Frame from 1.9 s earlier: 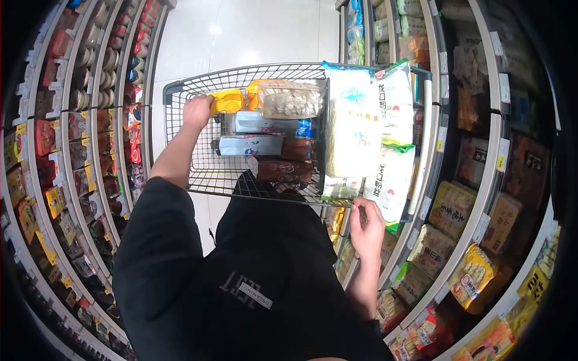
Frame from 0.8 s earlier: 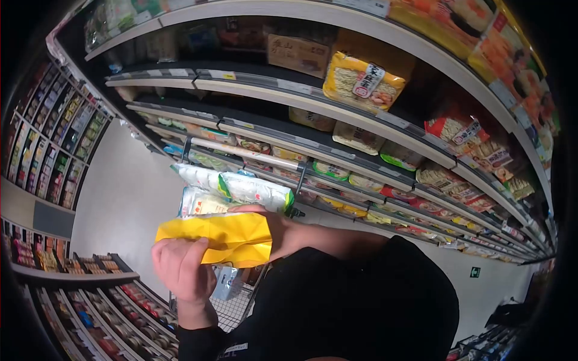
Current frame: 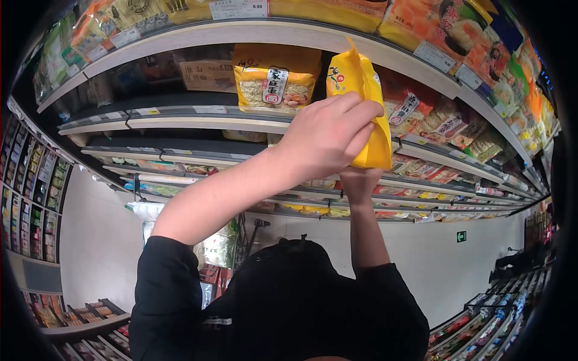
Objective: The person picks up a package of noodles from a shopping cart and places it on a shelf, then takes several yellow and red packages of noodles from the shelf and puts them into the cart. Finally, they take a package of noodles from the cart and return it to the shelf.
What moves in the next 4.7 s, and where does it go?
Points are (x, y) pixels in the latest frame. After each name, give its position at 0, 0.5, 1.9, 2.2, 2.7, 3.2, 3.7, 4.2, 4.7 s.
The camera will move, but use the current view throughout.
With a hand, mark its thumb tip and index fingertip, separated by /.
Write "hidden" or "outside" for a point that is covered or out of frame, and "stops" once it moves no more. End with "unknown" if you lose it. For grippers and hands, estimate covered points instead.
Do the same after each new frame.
yellow noodle bag: (361, 108) (364, 106) (335, 82) (325, 94) stops
clear noodle package with tan label: (162, 281) (162, 281) (162, 281) (162, 281) (162, 281) (162, 281) (162, 281) (147, 269) (145, 265)
wire shopping cart: (201, 257) (201, 257) (201, 257) (201, 257) (194, 263) (193, 267) (187, 263) (183, 259) (175, 255)
left hand: (365, 127)/(376, 113) (346, 131)/(359, 101) (320, 128)/(317, 98) (277, 168)/(279, 151) (207, 318)/(204, 318) (210, 314)/(210, 314) (199, 309)/(202, 309) (146, 277)/(142, 280) (140, 275)/(143, 274)
right hand: (335, 148)/(368, 126) (335, 141)/(374, 124) (325, 97)/(348, 99) (323, 125)/(329, 116) (222, 188)/(227, 183) (209, 188)/(220, 181) (199, 189)/(210, 184) (194, 187)/(207, 183) (185, 184)/(197, 181)

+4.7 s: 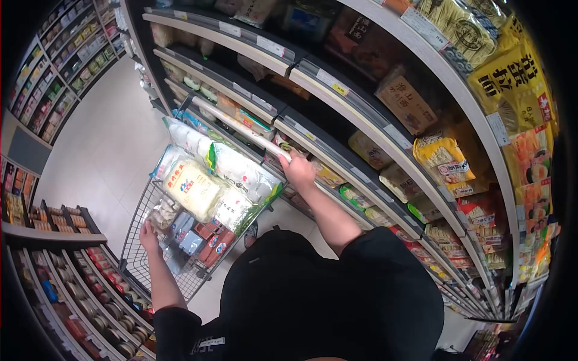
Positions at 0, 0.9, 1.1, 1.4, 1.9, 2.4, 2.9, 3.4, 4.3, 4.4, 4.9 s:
clear noodle package with tan label: (163, 215) (107, 211) (106, 192) (142, 165) (317, 122) (406, 113) (407, 114) (409, 112) (406, 111) stops
wire shopping cart: (199, 212) (192, 201) stops
left hand: (147, 221)/(150, 220) (84, 236)/(90, 232) (68, 209)/(77, 207) (86, 151)/(97, 154) (306, 150)/(278, 84) (387, 121)/(391, 75) (393, 122)/(393, 79) (398, 115)/(395, 85) (402, 111)/(389, 92) stops
right hand: (281, 157)/(292, 159) (246, 146)/(250, 139) (168, 192)/(166, 148) (180, 176)/(174, 126) (356, 155)/(354, 110) (416, 149)/(446, 130) (416, 140)/(439, 135) (420, 131)/(438, 130) (424, 127)/(442, 125) (424, 127)/(440, 124) (421, 126)/(437, 124)

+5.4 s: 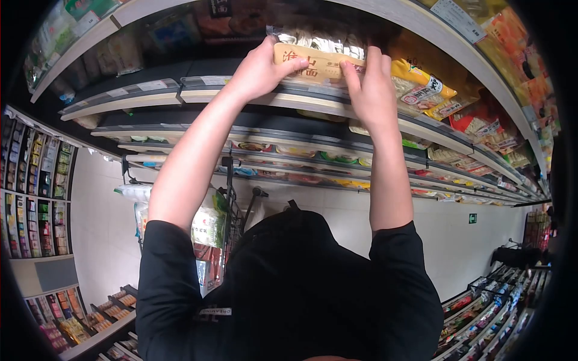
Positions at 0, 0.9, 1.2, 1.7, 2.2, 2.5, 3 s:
clear noodle package with tan label: (320, 56) (314, 52) (306, 53) (306, 52) (307, 52) (307, 53) (303, 55)
left hand: (307, 63)/(286, 46) (305, 72)/(273, 30) (267, 50)/(275, 32) (273, 10)/(294, 23) (283, 13)/(299, 26) (274, 30)/(291, 34) (285, 34)/(308, 32)
right hand: (344, 63)/(367, 48) (341, 70)/(354, 35) (325, 77)/(334, 34) (321, 73)/(334, 40) (318, 69)/(327, 33) (319, 69)/(329, 33) (318, 71)/(330, 38)

